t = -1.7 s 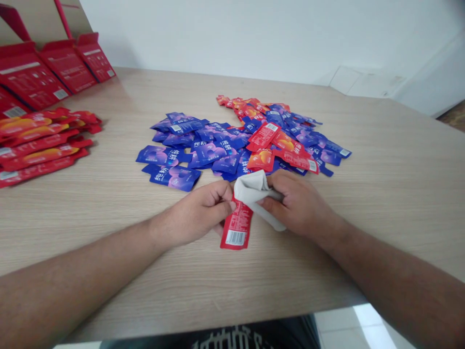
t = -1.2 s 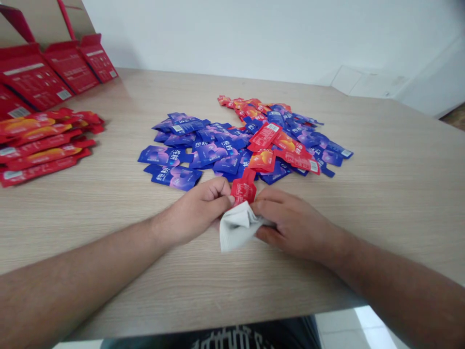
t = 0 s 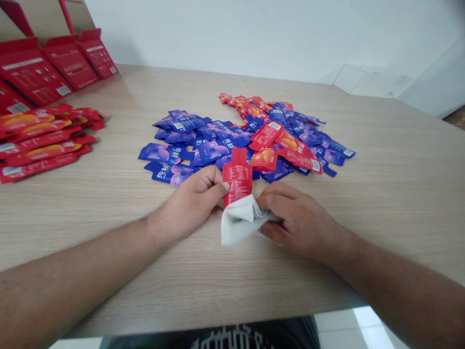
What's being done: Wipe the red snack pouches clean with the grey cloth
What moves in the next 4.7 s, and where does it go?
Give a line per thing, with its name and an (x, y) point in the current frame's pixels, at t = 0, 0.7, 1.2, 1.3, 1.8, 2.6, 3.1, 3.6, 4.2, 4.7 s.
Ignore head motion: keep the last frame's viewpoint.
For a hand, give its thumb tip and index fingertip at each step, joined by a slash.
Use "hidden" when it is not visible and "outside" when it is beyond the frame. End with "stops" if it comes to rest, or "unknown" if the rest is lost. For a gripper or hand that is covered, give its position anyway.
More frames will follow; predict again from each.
grey cloth: (242, 218) (247, 204) (237, 233) (243, 213) (234, 237) (260, 191) (252, 202) (260, 191) (236, 239) (243, 220)
red snack pouch: (238, 186) (239, 181) (239, 190) (238, 183) (241, 192) (243, 222) (242, 228) (244, 222) (245, 196) (244, 190)
left hand: (234, 186)/(225, 191) (235, 188)/(226, 193) (235, 189)/(225, 193) (235, 188)/(226, 193) (236, 190)/(226, 196) (245, 214)/(242, 216) (247, 215)/(246, 214) (246, 211)/(244, 213) (243, 195)/(234, 200) (241, 199)/(232, 201)
right hand: (258, 224)/(253, 218) (259, 217)/(257, 209) (258, 222)/(251, 219) (259, 219)/(252, 214) (255, 229)/(247, 225) (261, 200)/(265, 193) (259, 206)/(263, 198) (259, 205)/(265, 198) (256, 233)/(252, 231) (258, 221)/(255, 215)

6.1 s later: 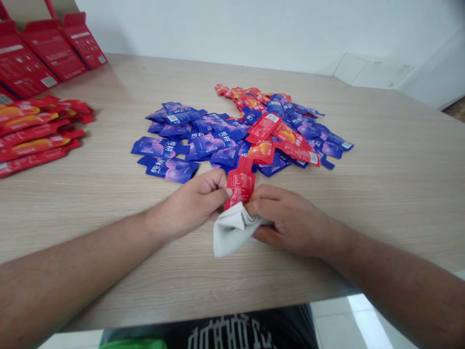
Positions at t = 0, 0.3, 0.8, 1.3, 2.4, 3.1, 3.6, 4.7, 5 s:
grey cloth: (233, 229) (234, 222) (258, 181) (254, 187) (250, 195) (260, 176) (262, 186) (262, 192) (251, 200)
red snack pouch: (240, 190) (240, 188) (240, 214) (240, 219) (237, 224) (235, 211) (156, 160) outside outside
left hand: (237, 193)/(229, 196) (235, 192)/(228, 196) (240, 204)/(234, 207) (239, 213)/(235, 211) (241, 207)/(238, 208) (236, 202)/(228, 204) (154, 153)/(144, 154) outside (63, 145)/(67, 139)
right hand: (250, 229)/(250, 225) (251, 228)/(245, 223) (259, 193)/(262, 183) (258, 192)/(263, 183) (256, 200)/(260, 191) (261, 187)/(265, 181) (262, 187)/(270, 186) (260, 192)/(266, 188) (258, 204)/(255, 196)

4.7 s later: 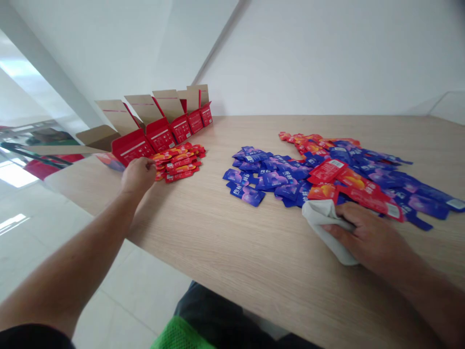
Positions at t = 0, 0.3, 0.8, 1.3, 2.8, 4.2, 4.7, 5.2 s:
grey cloth: (325, 223) (314, 228) (312, 233) (314, 235) (306, 234) (303, 203) (291, 223) (304, 205)
red snack pouch: (176, 178) (160, 176) (160, 176) (160, 176) (160, 176) hidden hidden hidden
red snack pouch: (323, 193) (323, 193) (323, 193) (328, 192) (298, 208) (295, 224) (293, 231) (295, 226)
left hand: (156, 166)/(157, 166) (212, 170)/(211, 167) (318, 181)/(312, 184) (342, 193)/(313, 186) (290, 208)/(283, 212) (295, 217)/(287, 218) (297, 221)/(290, 223) (298, 221)/(293, 222)
right hand: (324, 222)/(329, 221) (321, 233)/(318, 225) (324, 242)/(317, 232) (325, 242)/(319, 233) (314, 239)/(316, 235) (313, 215)/(312, 210) (309, 222)/(307, 216) (311, 217)/(311, 212)

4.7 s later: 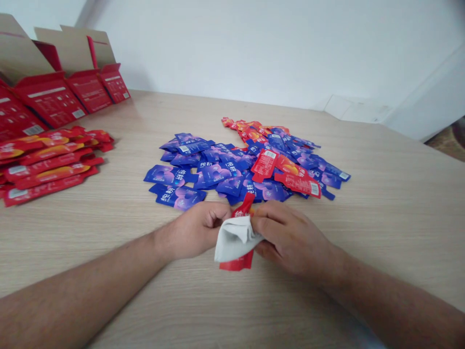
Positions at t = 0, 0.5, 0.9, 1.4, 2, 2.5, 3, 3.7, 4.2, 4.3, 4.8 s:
grey cloth: (235, 238) (248, 210) (243, 219) (244, 218) (238, 229) (248, 209) (241, 224) (245, 216) (240, 224) (240, 223) (246, 214)

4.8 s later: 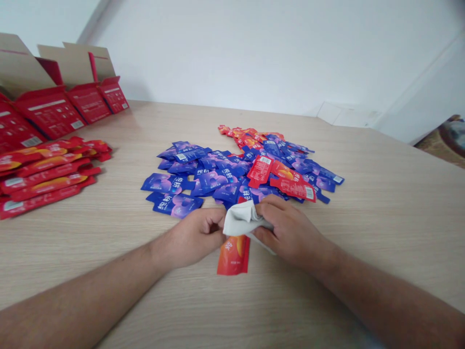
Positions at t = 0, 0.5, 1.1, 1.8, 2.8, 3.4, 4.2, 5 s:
grey cloth: (243, 220) (239, 228) (239, 233) (237, 234) (237, 234) (240, 229) (244, 224) (254, 213)
red snack pouch: (235, 249) (234, 256) (233, 262) (232, 263) (232, 263) (232, 258) (235, 254) (237, 251)
left hand: (238, 240)/(234, 242) (238, 241)/(237, 242) (238, 243)/(237, 244) (237, 243)/(235, 243) (236, 243)/(235, 244) (236, 242)/(235, 243) (234, 241)/(230, 245) (234, 248)/(229, 252)
right hand: (252, 231)/(252, 224) (252, 233)/(252, 226) (253, 235)/(252, 228) (251, 236)/(251, 230) (251, 236)/(251, 229) (252, 236)/(252, 230) (254, 228)/(259, 224) (254, 224)/(262, 221)

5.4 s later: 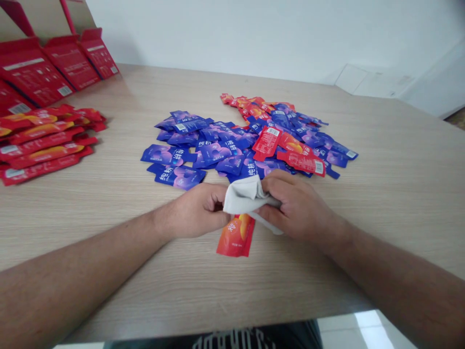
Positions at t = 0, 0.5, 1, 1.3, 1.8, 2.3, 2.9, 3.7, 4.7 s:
grey cloth: (246, 198) (253, 187) (245, 198) (244, 198) (246, 195) (245, 197) (241, 206) (251, 188) (232, 219)
red snack pouch: (237, 230) (238, 222) (237, 229) (237, 228) (237, 225) (237, 226) (236, 230) (238, 217) (240, 189)
left hand: (236, 219)/(237, 221) (235, 217)/(235, 220) (238, 218)/(242, 218) (236, 217)/(241, 217) (239, 216)/(243, 216) (238, 215)/(240, 216) (238, 215)/(238, 216) (237, 212)/(237, 214) (237, 191)/(226, 200)
right hand: (256, 201)/(261, 196) (256, 199)/(263, 195) (254, 204)/(259, 198) (256, 203)/(259, 197) (256, 206)/(258, 200) (255, 205)/(257, 199) (255, 207)/(256, 201) (257, 201)/(261, 197) (251, 216)/(247, 209)

